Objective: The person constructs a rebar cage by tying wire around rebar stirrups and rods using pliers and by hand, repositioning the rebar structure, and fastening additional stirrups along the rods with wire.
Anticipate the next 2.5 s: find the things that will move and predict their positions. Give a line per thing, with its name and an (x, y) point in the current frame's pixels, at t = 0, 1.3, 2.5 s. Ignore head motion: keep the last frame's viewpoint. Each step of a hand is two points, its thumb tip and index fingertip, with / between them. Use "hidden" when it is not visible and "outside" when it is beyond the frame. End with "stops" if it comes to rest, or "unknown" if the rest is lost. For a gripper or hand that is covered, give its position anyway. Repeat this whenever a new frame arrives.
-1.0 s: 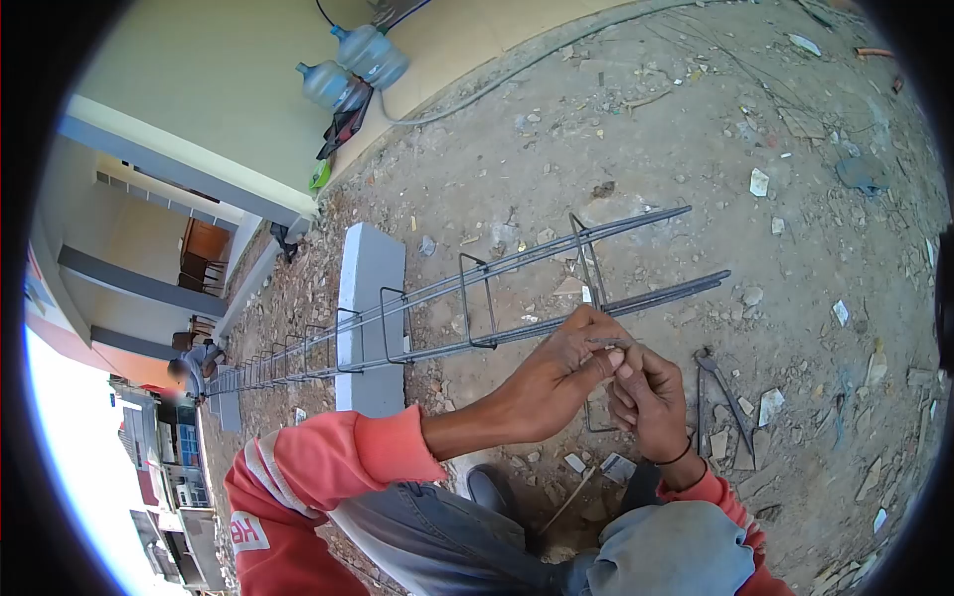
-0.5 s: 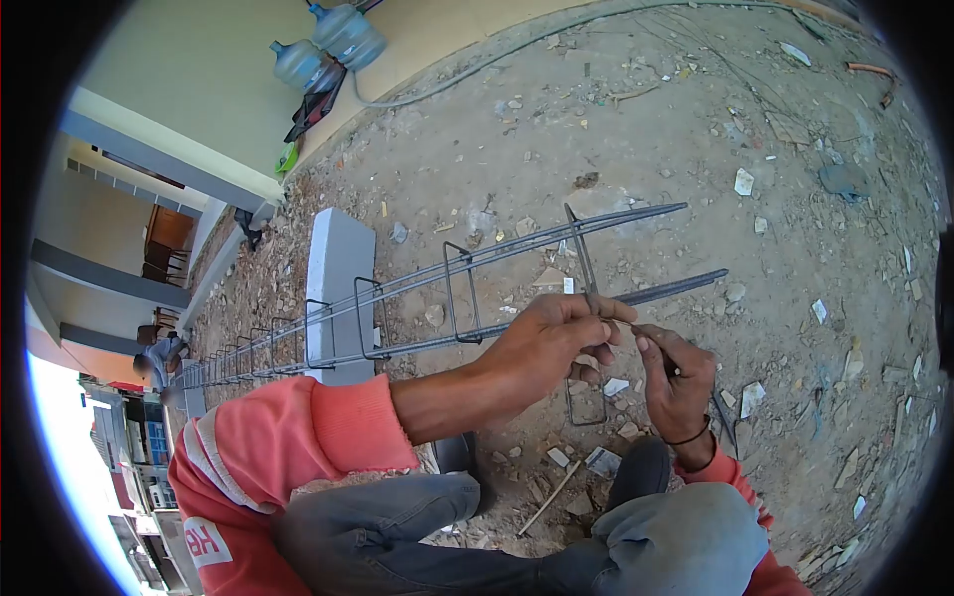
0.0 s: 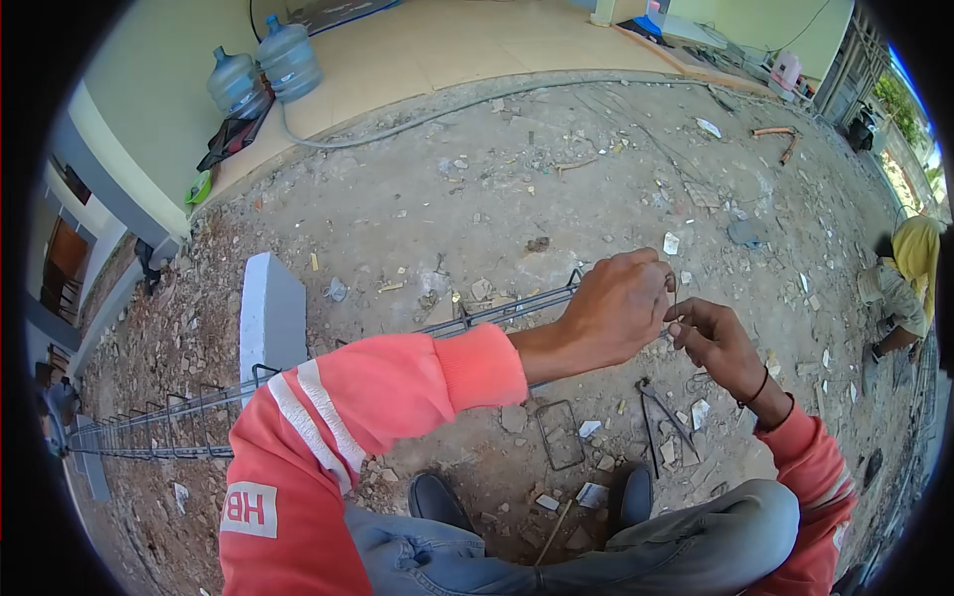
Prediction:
thin tie wire: (674, 305) (676, 237) (550, 241)
left hand: (660, 291)/(660, 284) (447, 313)/(439, 301) (468, 302)/(456, 324)
right hand: (672, 328)/(666, 325) (607, 294)/(608, 280) (577, 263)/(579, 244)

